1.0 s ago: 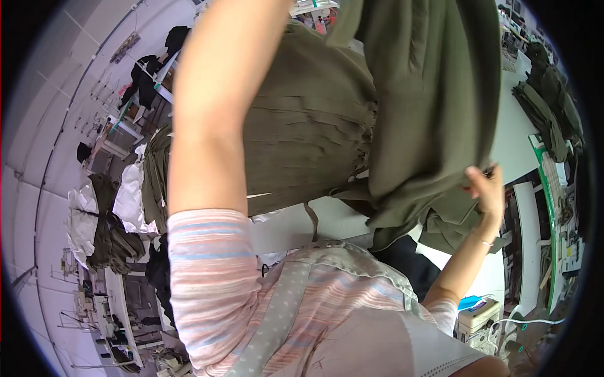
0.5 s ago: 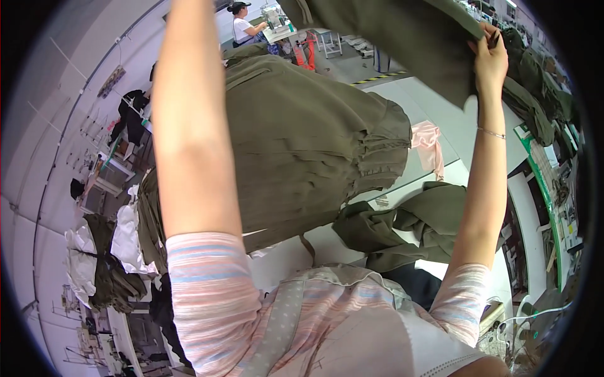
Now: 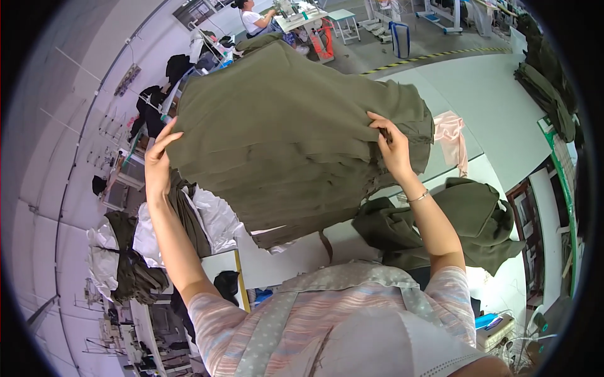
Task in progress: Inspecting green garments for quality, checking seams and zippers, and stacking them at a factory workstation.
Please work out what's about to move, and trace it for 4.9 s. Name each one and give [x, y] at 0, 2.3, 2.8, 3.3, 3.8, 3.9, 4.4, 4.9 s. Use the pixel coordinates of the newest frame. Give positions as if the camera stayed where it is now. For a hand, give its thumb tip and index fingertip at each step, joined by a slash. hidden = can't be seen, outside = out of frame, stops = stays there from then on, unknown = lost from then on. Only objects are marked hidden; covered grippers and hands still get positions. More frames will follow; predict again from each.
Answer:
olive green garment panel: [283, 99] [250, 106] [250, 106] hidden hidden hidden hidden hidden
pale pink fabric panel: [451, 137] [426, 108] [449, 113] [347, 131] [290, 74] [289, 66] [310, 96] [310, 96]
thread snips with red handle: [385, 136] hidden hidden hidden outside outside [375, 58] [493, 187]
left hand: [174, 137]/[180, 128] outside [384, 105]/[379, 91] [172, 166]/[170, 164] [117, 45]/[118, 55] [139, 39]/[136, 49] [191, 73]/[191, 52] [369, 231]/[379, 207]

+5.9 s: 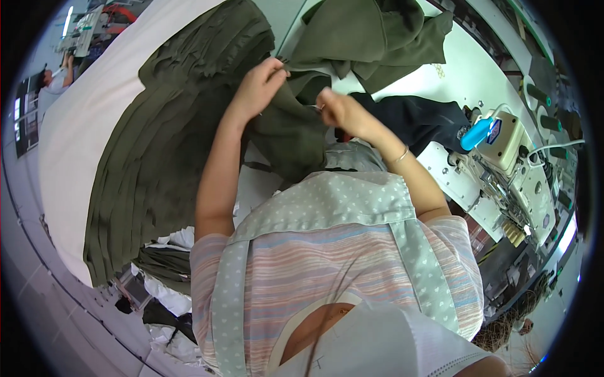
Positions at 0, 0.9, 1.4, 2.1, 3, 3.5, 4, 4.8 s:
olive green garment panel with pocket welt: [288, 127] [290, 137] [291, 138] [274, 73] [215, 145] [127, 200] [51, 169] [93, 141]
thread snips with red handle: [321, 108] [317, 117] [318, 117] hidden [143, 74] hidden hidden hidden
left hand: [285, 73]/[282, 71] [290, 110]/[288, 100] [291, 110]/[289, 98] [161, 41]/[154, 30] [132, 179]/[132, 186] [104, 283]/[93, 272] unknown
right hand: [315, 106]/[317, 113] [300, 93]/[302, 109] [303, 93]/[305, 109] [263, 6]/outside [146, 125]/[150, 103] unknown

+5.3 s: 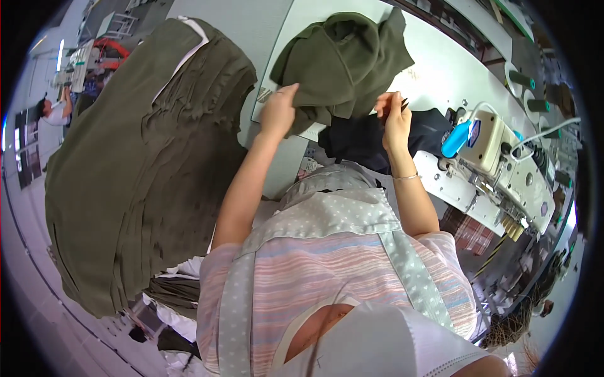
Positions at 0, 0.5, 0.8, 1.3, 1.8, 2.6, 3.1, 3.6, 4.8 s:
olive green garment panel with pocket welt: [330, 66] [265, 151] [267, 166] [274, 137] [284, 150] [250, 116] [214, 52] [151, 17] [73, 212]
thread snips with red handle: [397, 107] [310, 114] [285, 126] [276, 118] [287, 123] [283, 82] outside hidden [160, 40]
left hand: [289, 101]/[294, 81] [228, 191]/[229, 175] [239, 203]/[241, 187] [263, 123]/[249, 98] [267, 123]/[267, 112] [207, 84]/[206, 69] unknown
right hand: [396, 90]/[379, 93] [305, 93]/[298, 106] [281, 111]/[271, 116] [272, 107]/[270, 120] [282, 108]/[283, 128] [258, 108]/[254, 88] outside unknown

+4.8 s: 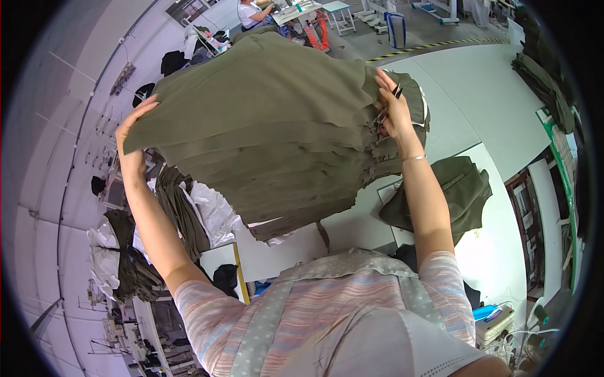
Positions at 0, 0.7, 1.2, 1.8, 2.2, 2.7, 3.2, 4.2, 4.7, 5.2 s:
olive green garment panel with pocket welt: [260, 94] [309, 84] [340, 90] stops
olive green garment panel with center seam: [453, 190] [453, 190] [442, 197] [441, 203] [440, 206] [441, 204] [438, 204] [433, 208] [432, 186] [448, 211]
thread snips with red handle: [392, 100] [434, 188] [448, 238] [434, 233] [424, 229] [410, 223] [414, 225] [421, 230] [476, 178] [487, 174]
left hand: [149, 118]/[155, 103] [151, 128]/[155, 105] [410, 213]/[431, 200] [402, 221]/[398, 209] [397, 208]/[398, 207] [411, 207]/[413, 202] [414, 217]/[423, 205] [416, 217]/[426, 205] [454, 152]/[457, 135] [458, 179]/[461, 159]
right hand: [383, 89]/[376, 73] [395, 129]/[390, 117] [449, 229]/[448, 226] [397, 239]/[400, 235] [393, 231]/[393, 232] [421, 211]/[409, 214] [426, 216]/[421, 222] [428, 215]/[421, 221] [458, 175]/[464, 169] [481, 157]/[479, 158]

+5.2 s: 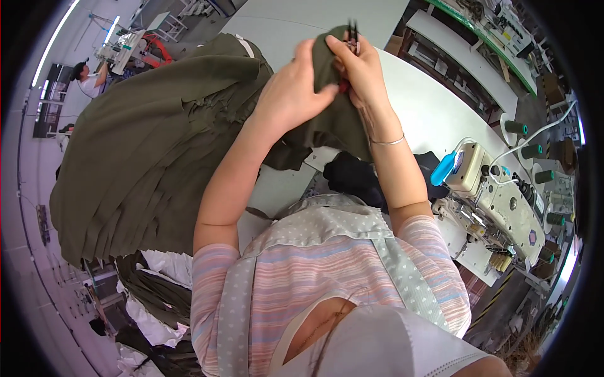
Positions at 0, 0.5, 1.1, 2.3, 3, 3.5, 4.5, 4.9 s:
olive green garment panel with center seam: [335, 113] [225, 95] [178, 144] [257, 178] [287, 186] stops
olive green garment panel with pocket welt: [285, 156] [285, 156] [285, 156] [285, 156] [269, 114] [252, 81] [166, 86] [169, 113]
thread snips with red handle: [351, 47] [315, 33] outside hidden [277, 59] hidden hidden outside
left hand: [322, 76]/[311, 56] [187, 13]/[178, 1] [100, 275]/[89, 268] [169, 329]/[169, 325] [253, 184]/[232, 158] [221, 87]/[216, 73] [71, 26]/[76, 33] [97, 188]/[84, 187]
right hand: [330, 37]/[331, 39] [298, 29]/[309, 11] outside [378, 57]/[367, 57] [270, 82]/[268, 68] outside [246, 47]/[243, 26] outside

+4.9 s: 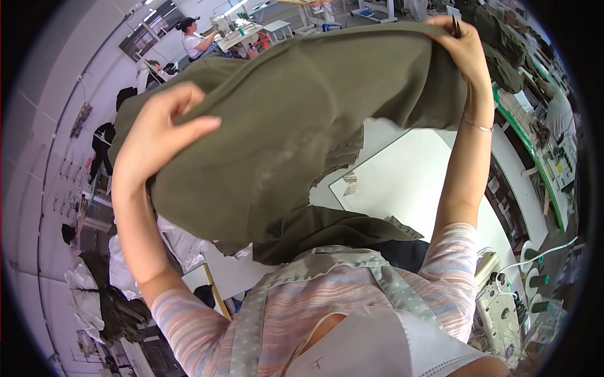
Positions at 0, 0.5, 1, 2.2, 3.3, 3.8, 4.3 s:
olive green garment panel with center seam: [330, 229] [330, 229] [330, 229] [314, 225] [250, 176] [205, 130] [194, 119]
olive green garment panel with pocket welt: [302, 113] [265, 165] [204, 80] [181, 155] [181, 155] hidden hidden
thread snips with red handle: [456, 26] hidden hidden [368, 155] [345, 69] [298, 2] hidden
left hand: [210, 122]/[195, 112] [113, 240]/[112, 236] [87, 66]/[76, 74] [288, 236]/[289, 223] [165, 173]/[168, 168] [103, 141]/[102, 153] [75, 145]/[79, 147]
right hand: [427, 32]/[427, 27] [451, 59]/[446, 48] outside [355, 149]/[351, 149] [327, 84]/[337, 88] [276, 19]/[286, 22] outside

